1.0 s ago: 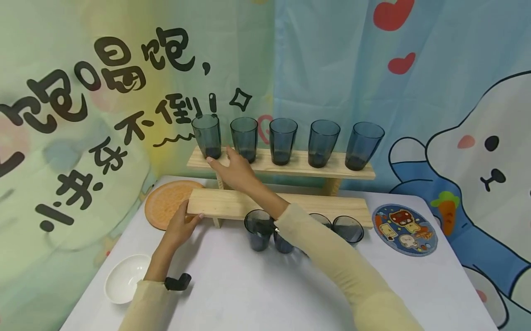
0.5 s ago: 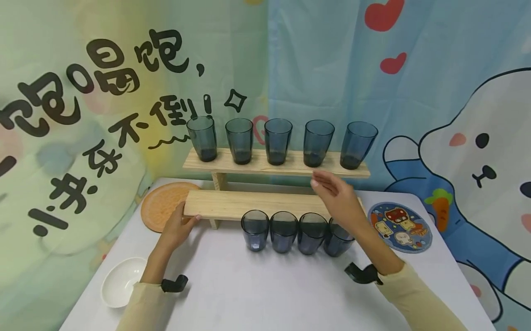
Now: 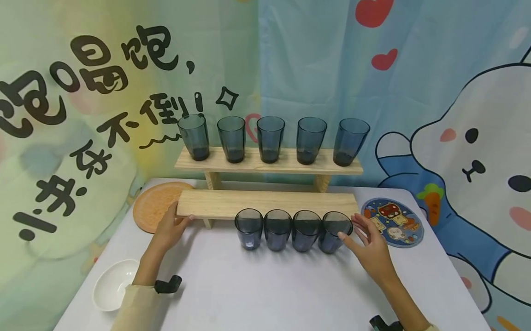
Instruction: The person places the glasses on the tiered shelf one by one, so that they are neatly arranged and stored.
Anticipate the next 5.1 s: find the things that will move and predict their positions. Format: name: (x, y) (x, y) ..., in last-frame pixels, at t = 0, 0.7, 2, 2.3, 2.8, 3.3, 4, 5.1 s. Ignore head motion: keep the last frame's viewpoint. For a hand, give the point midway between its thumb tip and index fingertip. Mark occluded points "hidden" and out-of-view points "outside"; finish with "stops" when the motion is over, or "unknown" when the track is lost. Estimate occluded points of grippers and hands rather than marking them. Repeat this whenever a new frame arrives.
dark blue drinking glass: (334, 232) (335, 232) (354, 213) (359, 198) (352, 194) stops
right hand: (351, 220) (339, 229) (356, 211) (363, 196) (357, 192) (353, 190) (361, 191) (313, 230)

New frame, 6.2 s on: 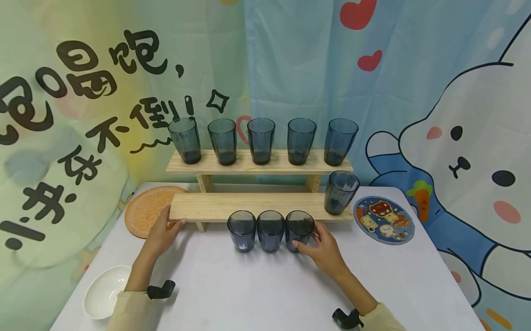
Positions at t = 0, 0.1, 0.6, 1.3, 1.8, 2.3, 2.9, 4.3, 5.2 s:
dark blue drinking glass: (299, 231) (299, 231) (302, 224) (302, 197) (300, 191) stops
right hand: (304, 229) (304, 229) (308, 222) (306, 195) (304, 186) (305, 184) (316, 194) (276, 224) (277, 221)

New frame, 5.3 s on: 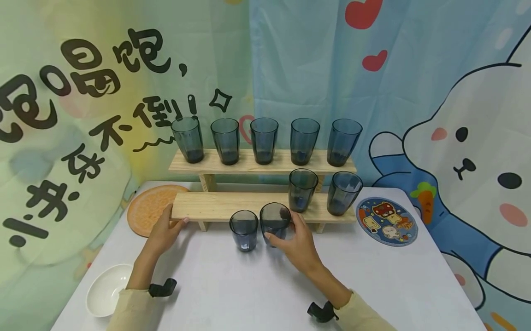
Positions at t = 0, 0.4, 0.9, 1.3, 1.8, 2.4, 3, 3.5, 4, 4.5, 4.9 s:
dark blue drinking glass: (275, 224) (273, 206) (264, 193) stops
right hand: (280, 218) (277, 201) (270, 187) (268, 183) (267, 184) (269, 183) (268, 190) (258, 227) (253, 228) stops

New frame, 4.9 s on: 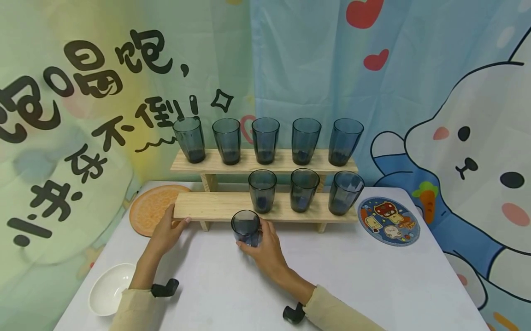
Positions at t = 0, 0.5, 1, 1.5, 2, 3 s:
dark blue drinking glass: (246, 230) (246, 231) (235, 219) (224, 200) (217, 192) (217, 190)
right hand: (254, 227) (252, 228) (243, 218) (232, 199) (227, 191) (225, 187)

